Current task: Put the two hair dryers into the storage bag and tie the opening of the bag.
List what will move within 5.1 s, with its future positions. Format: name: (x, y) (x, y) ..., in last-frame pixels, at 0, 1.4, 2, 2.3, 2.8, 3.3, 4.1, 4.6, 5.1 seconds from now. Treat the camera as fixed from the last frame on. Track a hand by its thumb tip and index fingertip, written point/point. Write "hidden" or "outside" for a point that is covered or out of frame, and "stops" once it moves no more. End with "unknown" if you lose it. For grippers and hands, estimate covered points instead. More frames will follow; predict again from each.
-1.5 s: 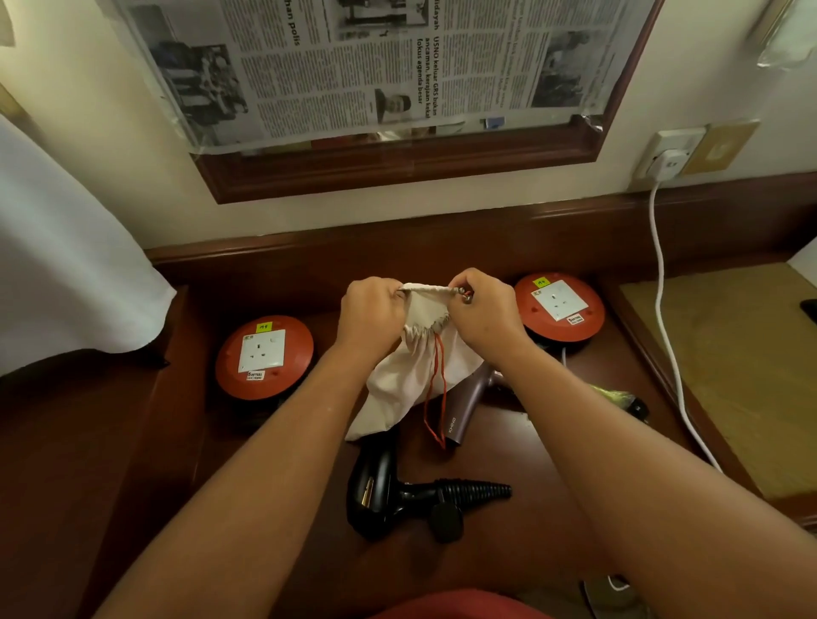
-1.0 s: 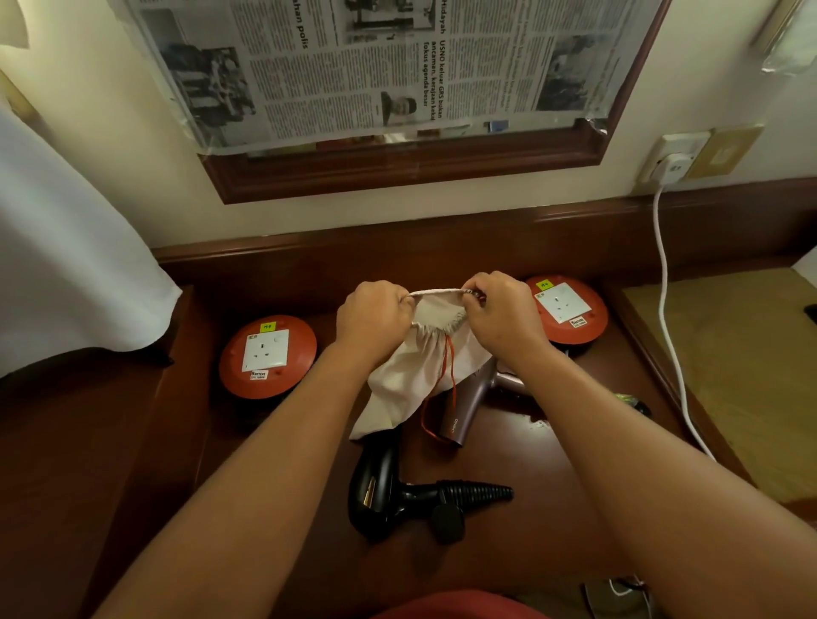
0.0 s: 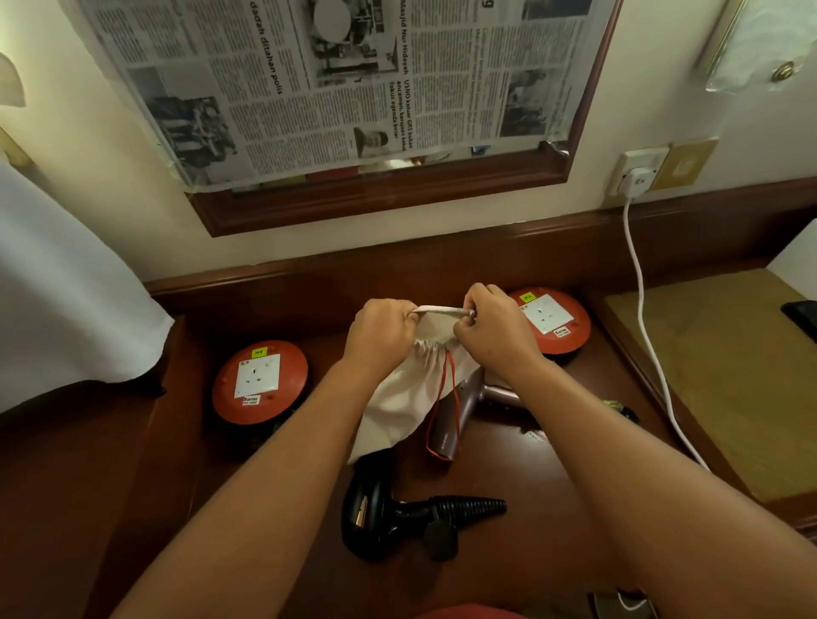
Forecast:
cream drawstring storage bag: (412, 382) (389, 375) (389, 388) (393, 381) (407, 372) (401, 371) (415, 368) (404, 369) (415, 388)
left hand: (412, 309)/(415, 327) (397, 311)/(395, 338) (357, 306)/(361, 326) (371, 294)/(375, 322) (374, 329)/(374, 346) (357, 324)/(349, 333) (411, 321)/(404, 288) (364, 288)/(366, 311) (427, 326)/(415, 346)
right hand: (465, 317)/(466, 314) (404, 338)/(412, 330) (416, 348)/(421, 356) (428, 345)/(433, 338) (474, 300)/(476, 322) (463, 309)/(468, 334) (457, 302)/(446, 311) (461, 322)/(463, 322) (450, 326)/(449, 322)

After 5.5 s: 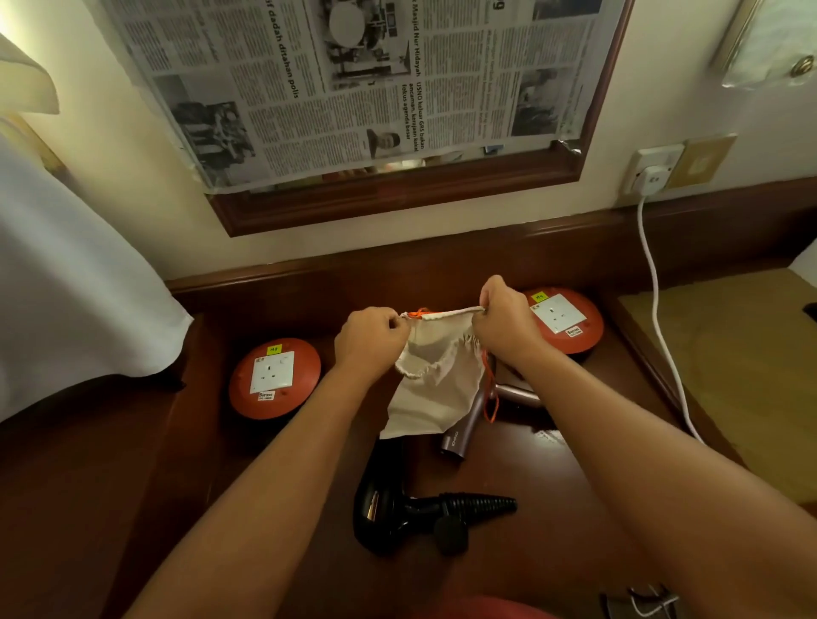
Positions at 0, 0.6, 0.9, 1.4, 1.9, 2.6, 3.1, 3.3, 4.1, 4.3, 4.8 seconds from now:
cream drawstring storage bag: (435, 376) (441, 370) (442, 369) (444, 358) (436, 358) (441, 368) (447, 355) (438, 370) (433, 324) (439, 317) (433, 307)
left hand: (399, 319)/(396, 335) (396, 297)/(391, 310) (362, 297)/(359, 312) (360, 298)/(344, 326) (326, 287)/(323, 316) (457, 304)/(438, 295) (419, 295)/(411, 263) (435, 287)/(423, 287) (321, 322)/(325, 289) (337, 322)/(337, 318) (326, 306)/(329, 293)
right hand: (490, 316)/(485, 306) (480, 317)/(474, 315) (496, 305)/(490, 306) (510, 276)/(500, 285) (516, 287)/(505, 295) (466, 276)/(457, 280) (481, 275)/(475, 279) (452, 269)/(447, 266) (521, 257)/(504, 250) (497, 243)/(490, 238) (497, 229)/(491, 223)

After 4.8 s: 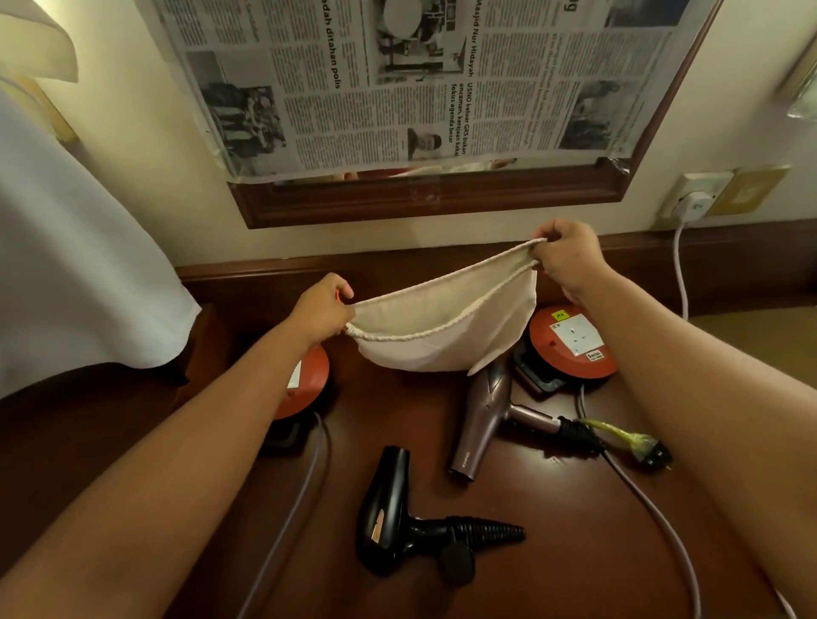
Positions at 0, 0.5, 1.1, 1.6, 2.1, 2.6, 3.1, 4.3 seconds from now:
cream drawstring storage bag: (453, 319) (440, 285) (434, 365) (429, 386) (430, 389) (436, 405) stops
metallic bronze hair dryer: (489, 402) (489, 402) (489, 402) (489, 402) (489, 402) (489, 402) (538, 421) (600, 417)
left hand: (346, 312)/(350, 299) (320, 245)/(330, 239) (346, 393)/(351, 383) (351, 432)/(361, 428) (431, 442)/(433, 430) (472, 481)/(451, 477) (474, 472)/(449, 466) (548, 466)/(523, 458)
right hand: (536, 248)/(530, 241) (551, 212)/(536, 202) (536, 373)/(519, 371) (518, 413)/(503, 412) (579, 426)/(563, 412) (592, 440)/(586, 415) (550, 449)/(549, 420) (654, 475)/(650, 448)

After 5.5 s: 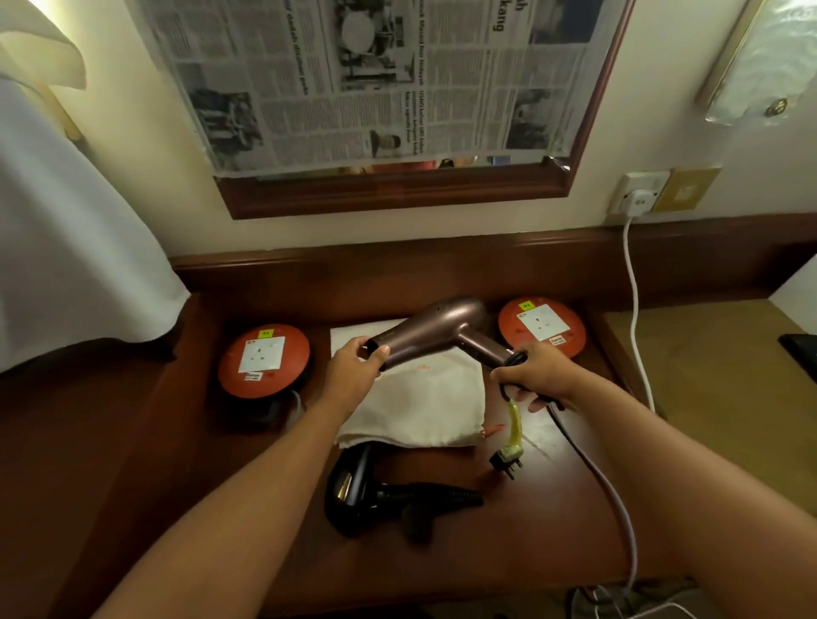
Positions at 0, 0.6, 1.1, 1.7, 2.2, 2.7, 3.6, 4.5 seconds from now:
metallic bronze hair dryer: (440, 325) (426, 367) (424, 351) (427, 345) (415, 358) (417, 378) (436, 372) (454, 390)
left hand: (385, 347)/(377, 342) (371, 382)/(364, 375) (380, 370)/(380, 378) (379, 361)/(381, 372) (363, 379)/(368, 383) (362, 394)/(368, 397) (388, 398)/(385, 395) (367, 419)/(367, 400)
right hand: (492, 377)/(506, 367) (462, 423)/(475, 423) (474, 387)/(476, 394) (512, 369)/(475, 394) (466, 359)/(472, 409) (458, 394)/(463, 438) (470, 421)/(496, 413) (496, 441)/(499, 413)

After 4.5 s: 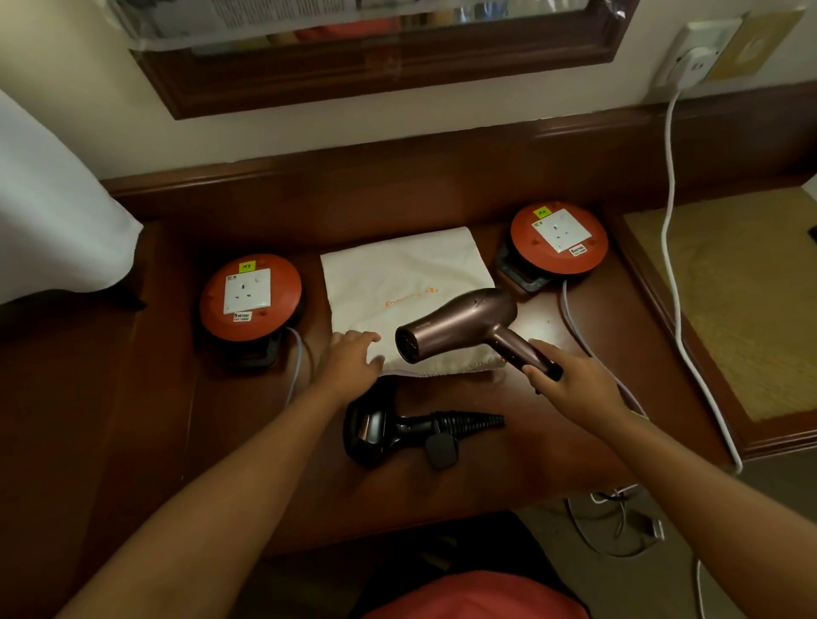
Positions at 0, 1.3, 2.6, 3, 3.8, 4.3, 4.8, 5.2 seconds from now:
cream drawstring storage bag: (408, 296) (407, 293) (423, 276) (430, 281) (429, 292) (426, 291) (417, 291) (415, 292)
metallic bronze hair dryer: (475, 316) (412, 345) (468, 319) (473, 344) (469, 330) (454, 321) (455, 374) (474, 381)
left hand: (380, 355)/(376, 334) (360, 315)/(362, 316) (400, 361)/(402, 354) (430, 381)/(432, 361) (434, 382)/(439, 373) (381, 359)/(385, 347) (364, 377)/(353, 357) (429, 391)/(436, 358)
right hand: (527, 369)/(528, 338) (479, 382)/(471, 359) (455, 317)/(492, 312) (472, 355)/(489, 337) (484, 360)/(496, 336) (461, 351)/(481, 342) (457, 353)/(468, 344) (474, 367)/(476, 356)

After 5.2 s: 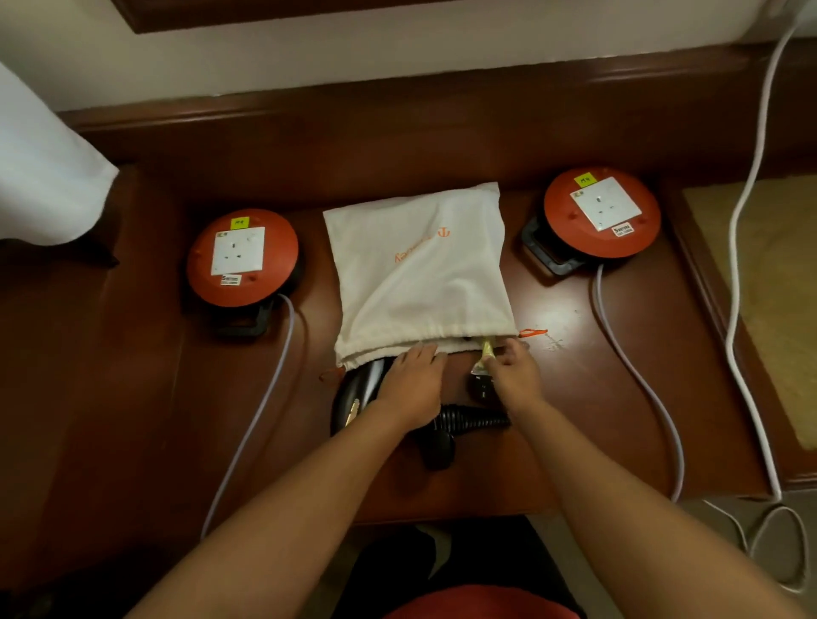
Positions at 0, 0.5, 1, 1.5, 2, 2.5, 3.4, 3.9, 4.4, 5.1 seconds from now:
cream drawstring storage bag: (420, 272) (418, 272) (410, 262) (408, 260) (405, 264) (400, 268) (401, 266) (424, 276) (424, 286) (421, 292)
metallic bronze hair dryer: (483, 373) (493, 356) (476, 353) (453, 352) (477, 335) (442, 328) (468, 320) hidden hidden hidden
black hair dryer: (357, 402) (357, 402) (357, 402) (357, 402) (357, 402) (357, 402) (357, 402) (357, 402) (357, 402) (356, 442)
left hand: (429, 381)/(442, 343) (433, 388)/(445, 352) (418, 350)/(429, 318) (396, 324)/(401, 326) (395, 302)/(398, 303) (402, 312)/(405, 316) (418, 309)/(416, 315) (384, 355)/(378, 328) (333, 372)/(338, 348) (357, 409)/(340, 397)
right hand: (484, 358)/(487, 345) (493, 337)/(515, 346) (463, 365)/(489, 324) (450, 344)/(466, 349) (489, 330)/(501, 333) (451, 344)/(473, 333) (475, 315)/(498, 305) (547, 339)/(555, 348) (510, 393)/(515, 409) (426, 500)/(437, 407)

